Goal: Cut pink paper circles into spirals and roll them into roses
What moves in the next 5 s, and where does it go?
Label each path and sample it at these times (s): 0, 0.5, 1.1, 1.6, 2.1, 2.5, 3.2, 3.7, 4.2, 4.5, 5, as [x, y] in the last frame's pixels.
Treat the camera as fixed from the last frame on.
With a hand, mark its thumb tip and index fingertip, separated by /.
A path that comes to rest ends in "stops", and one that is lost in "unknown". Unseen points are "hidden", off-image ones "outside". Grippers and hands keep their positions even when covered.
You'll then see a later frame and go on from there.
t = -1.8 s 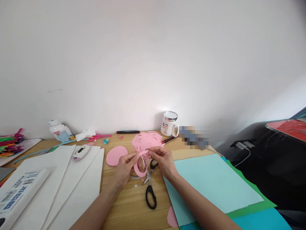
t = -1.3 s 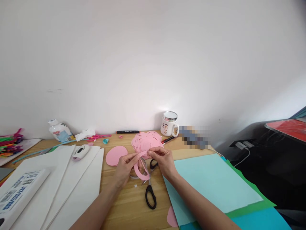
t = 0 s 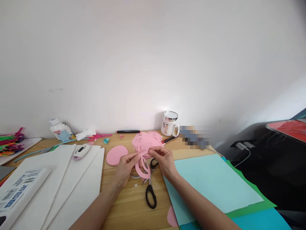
left hand: [142, 155]/[143, 165] [142, 155]/[143, 164] [141, 155]/[144, 159] [142, 156]/[144, 161] [141, 155]/[144, 155] [142, 156]/[144, 159] [141, 155]/[143, 158] [141, 155]/[143, 157] [141, 155]/[143, 160] [141, 154]/[142, 158] [141, 154]/[144, 157]

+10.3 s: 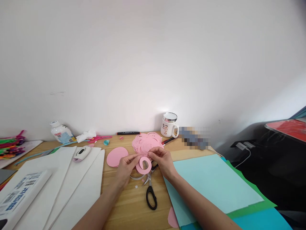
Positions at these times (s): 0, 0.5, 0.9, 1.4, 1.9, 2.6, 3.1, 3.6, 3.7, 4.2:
left hand: [142, 157]/[145, 154] [142, 157]/[144, 153] [143, 158]/[145, 155] [142, 156]/[144, 154] [142, 156]/[145, 154] [143, 157]/[145, 155] [143, 157]/[146, 157] [144, 158]/[146, 157] [144, 159]/[146, 158] [145, 158]/[144, 162]

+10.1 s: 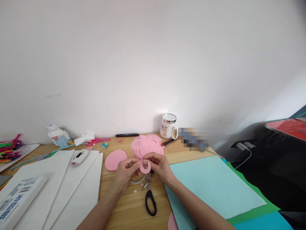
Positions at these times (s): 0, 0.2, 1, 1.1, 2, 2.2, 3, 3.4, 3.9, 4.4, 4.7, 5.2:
pink paper spiral strip: [145, 166] [144, 165] [144, 166] [144, 166] [144, 165] [144, 165] [143, 164] [142, 163] [142, 166] [140, 161] [142, 163] [142, 163]

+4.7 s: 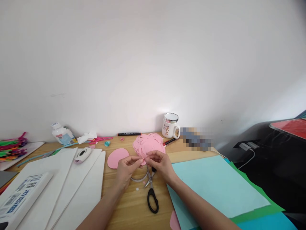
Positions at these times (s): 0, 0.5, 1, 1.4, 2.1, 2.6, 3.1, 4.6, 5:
right hand: [146, 160]/[148, 156] [145, 159]/[145, 159] [145, 161]/[145, 159] [146, 162]/[146, 159] [149, 164]/[144, 162] [149, 164]/[146, 163] stops

